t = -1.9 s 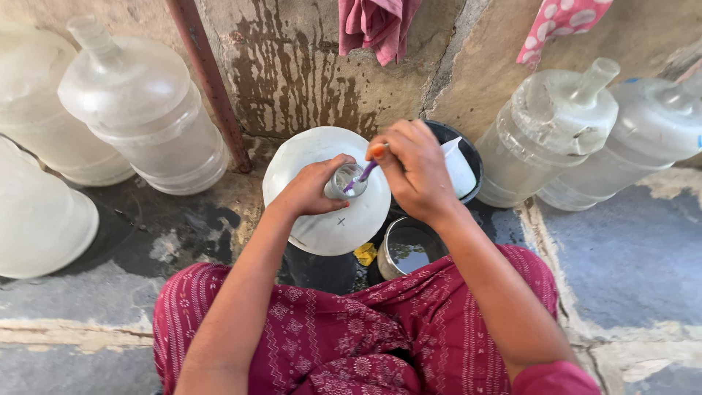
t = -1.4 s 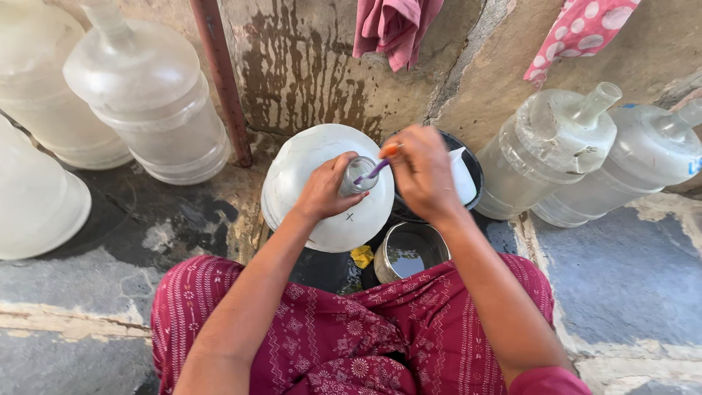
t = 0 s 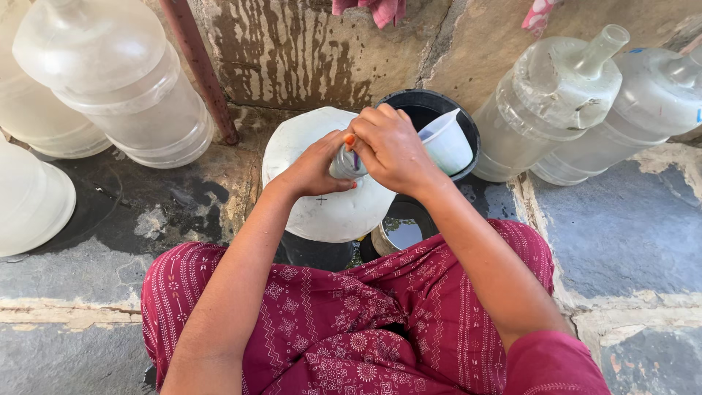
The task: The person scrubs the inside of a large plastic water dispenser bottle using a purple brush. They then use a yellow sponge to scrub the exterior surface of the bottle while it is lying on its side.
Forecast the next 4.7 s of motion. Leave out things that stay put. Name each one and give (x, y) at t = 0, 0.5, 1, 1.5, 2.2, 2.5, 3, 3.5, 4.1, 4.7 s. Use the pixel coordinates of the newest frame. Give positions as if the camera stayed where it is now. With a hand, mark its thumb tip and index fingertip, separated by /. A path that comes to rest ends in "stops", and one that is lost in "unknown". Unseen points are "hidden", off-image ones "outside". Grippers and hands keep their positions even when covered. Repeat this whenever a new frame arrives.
large translucent water bottle with X mark: (329, 176) (322, 169) (324, 164) (326, 164) (326, 165) (323, 165) (322, 161) (325, 160) (334, 162) (336, 164)
purple toothbrush: (355, 157) (354, 144) (363, 134) (366, 134) (383, 138) (354, 149) (351, 148) (357, 150) (365, 162) (359, 164)
left hand: (352, 186)/(358, 138) (357, 171)/(339, 117) (345, 183)/(349, 125) (347, 180)/(348, 127) (345, 178)/(346, 132) (346, 178)/(344, 130) (346, 171)/(338, 131) (348, 176)/(347, 136) (354, 186)/(364, 142) (352, 186)/(358, 148)
right hand: (356, 141)/(355, 138) (357, 128)/(358, 133) (372, 110)/(374, 118) (372, 110)/(373, 118) (397, 110)/(398, 123) (353, 131)/(353, 132) (350, 128)/(348, 131) (363, 137)/(359, 137) (370, 143)/(369, 142) (363, 157)/(368, 149)

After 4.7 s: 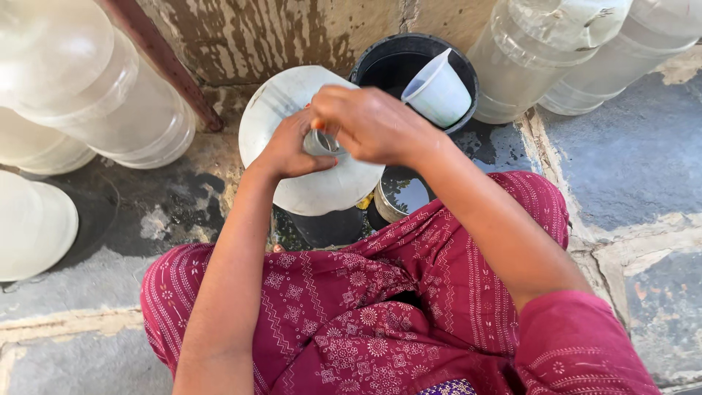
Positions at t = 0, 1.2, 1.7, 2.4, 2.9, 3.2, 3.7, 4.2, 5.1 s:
large translucent water bottle with X mark: (311, 142) (307, 139) (317, 148) (300, 127) (264, 141) (251, 127) (245, 130) (224, 167) (212, 155)
purple toothbrush: (327, 138) (337, 111) (334, 141) (369, 76) (387, 203) (396, 203) stops
yellow sponge: (365, 202) (365, 202) (365, 202) (365, 202) (365, 202) (350, 199) (333, 211) (327, 136) (271, 99)
left hand: (334, 162)/(333, 119) (316, 157)/(323, 110) (324, 165)/(323, 132) (331, 131)/(319, 91) (267, 107)/(239, 90) (264, 102)/(233, 85) (237, 101)/(211, 78) (233, 117)/(193, 91) (264, 110)/(245, 94)
right hand: (327, 129)/(331, 120) (346, 97)/(344, 101) (322, 145)/(323, 135) (407, 45)/(395, 55) (377, 191)/(374, 176) (346, 213)/(347, 213) (334, 208)/(339, 205) (323, 122)/(316, 114) (296, 93)/(281, 71)

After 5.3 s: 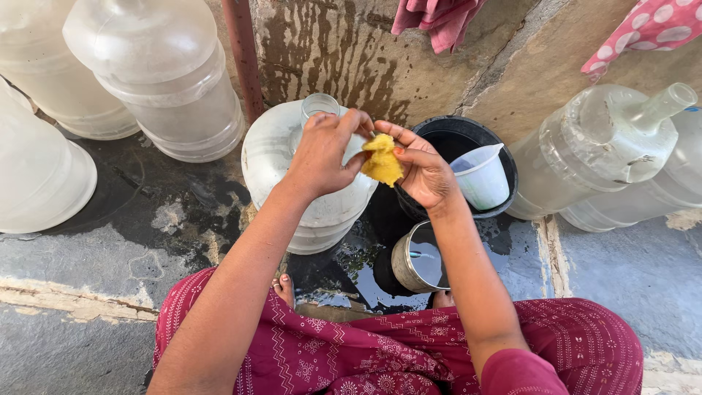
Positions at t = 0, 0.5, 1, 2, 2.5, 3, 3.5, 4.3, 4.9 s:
large translucent water bottle with X mark: (308, 179) (308, 179) (308, 179) (308, 179) (314, 178) (313, 172) (316, 168) (306, 161) (303, 164)
yellow sponge: (382, 160) (390, 167) (381, 159) (362, 157) (354, 131) (336, 177) (370, 147) (332, 200) (357, 147)
left hand: (362, 157)/(364, 131) (375, 169)/(378, 139) (364, 158)/(359, 152) (324, 131)/(309, 128) (336, 131)/(323, 99) (346, 132)/(317, 99) (302, 117)/(283, 99) (263, 101)/(244, 92) (266, 107)/(249, 99)
right hand: (398, 152)/(380, 124) (402, 163)/(392, 135) (392, 166)/(394, 127) (357, 171)/(368, 146) (358, 144)/(356, 130) (339, 200)/(339, 173) (371, 156)/(370, 133) (324, 219)/(327, 196) (360, 162)/(360, 135)

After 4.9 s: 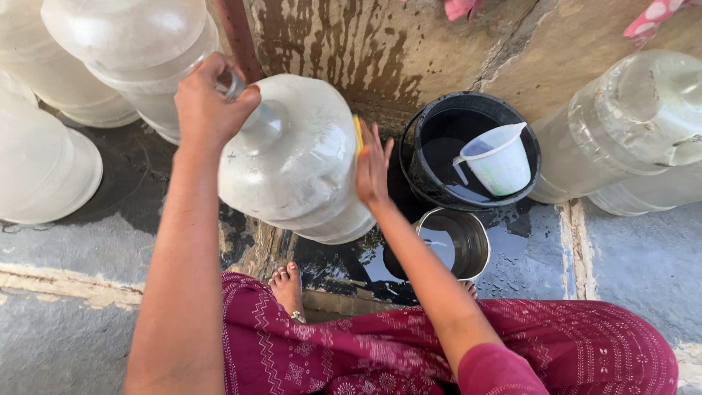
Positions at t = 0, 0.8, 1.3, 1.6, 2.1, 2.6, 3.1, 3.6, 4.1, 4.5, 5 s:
large translucent water bottle with X mark: (296, 157) (295, 144) (304, 148) (299, 151) (301, 147) (283, 161) (287, 160) (279, 162) (273, 150) (273, 157) (272, 158)
yellow sponge: (358, 134) (277, 195) (261, 183) (306, 100) (308, 171) (308, 177) (358, 154) (378, 174) (341, 147) (371, 211) (313, 143)
left hand: (253, 91)/(234, 83) (235, 78)/(213, 73) (247, 82)/(229, 76) (265, 86)/(243, 84) (248, 90)/(235, 86) (192, 110)/(185, 104) (206, 114)/(197, 111) (198, 112)/(182, 109) (186, 106)/(167, 101) (182, 111)/(166, 109) (173, 106)/(155, 111)
right hand: (363, 149)/(363, 117) (278, 246)/(269, 205) (263, 247)/(258, 183) (271, 144)/(301, 81) (285, 229)/(302, 169) (307, 225)/(320, 163) (364, 161)/(358, 148) (384, 166)/(374, 161) (327, 181)/(342, 151) (404, 189)/(361, 190) (322, 198)/(321, 151)

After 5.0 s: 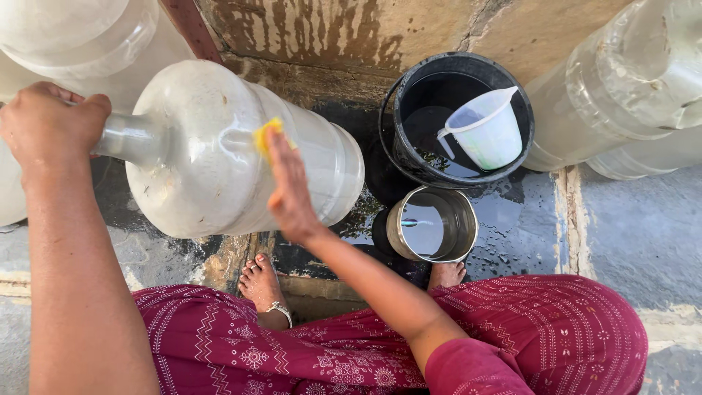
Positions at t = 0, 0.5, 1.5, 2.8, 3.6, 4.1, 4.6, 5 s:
large translucent water bottle with X mark: (236, 151) (247, 160) (249, 143) (232, 150) (241, 150) (235, 138) (234, 136) (239, 132)
yellow sponge: (268, 137) (365, 200) (372, 161) (227, 137) (196, 201) (301, 164) (350, 155) (270, 155)
left hand: (100, 104)/(80, 112) (95, 119)/(85, 112) (132, 106)/(94, 82) (163, 99)/(126, 87) (181, 98)/(141, 87) (157, 98)/(115, 86) (136, 106)/(99, 94) (129, 107)/(94, 96)
right hand: (282, 202)/(281, 145) (398, 178)/(355, 177) (350, 166)/(373, 154) (194, 209)/(198, 146) (168, 280)/(162, 215) (264, 211)/(302, 157) (336, 170)/(357, 153) (260, 216)/(278, 159)

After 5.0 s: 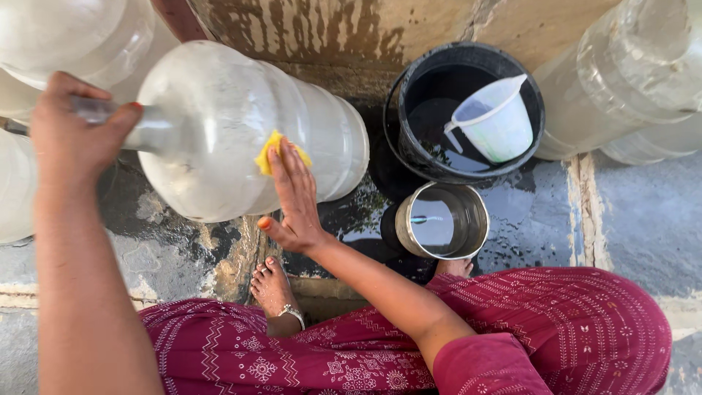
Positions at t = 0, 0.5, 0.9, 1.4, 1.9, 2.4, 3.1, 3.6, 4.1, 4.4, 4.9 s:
large translucent water bottle with X mark: (244, 133) (239, 142) (234, 151) (239, 146) (250, 153) (246, 150) (249, 152) (242, 149) (240, 158) (248, 160) (253, 162)
yellow sponge: (276, 154) (362, 182) (350, 144) (368, 158) (376, 163) (310, 138) (294, 151) (256, 149) (307, 125) (192, 208) (228, 144)
left hand: (135, 112)/(99, 102) (119, 123)/(87, 114) (97, 112)/(56, 115) (103, 118)/(77, 119) (121, 116)/(88, 123) (113, 111)/(82, 129) (110, 116)/(76, 123) (132, 116)/(85, 106) (148, 103)/(105, 96) (160, 106)/(109, 97) (172, 95)/(149, 95)
right hand: (269, 215)/(284, 158) (385, 160)/(352, 162) (339, 148)/(354, 140) (353, 170)/(366, 156) (399, 160)/(368, 154) (319, 179)/(322, 141) (277, 189)/(302, 147) (260, 218)/(269, 154) (321, 153)/(314, 118) (189, 293)/(182, 215) (182, 244)/(206, 150)

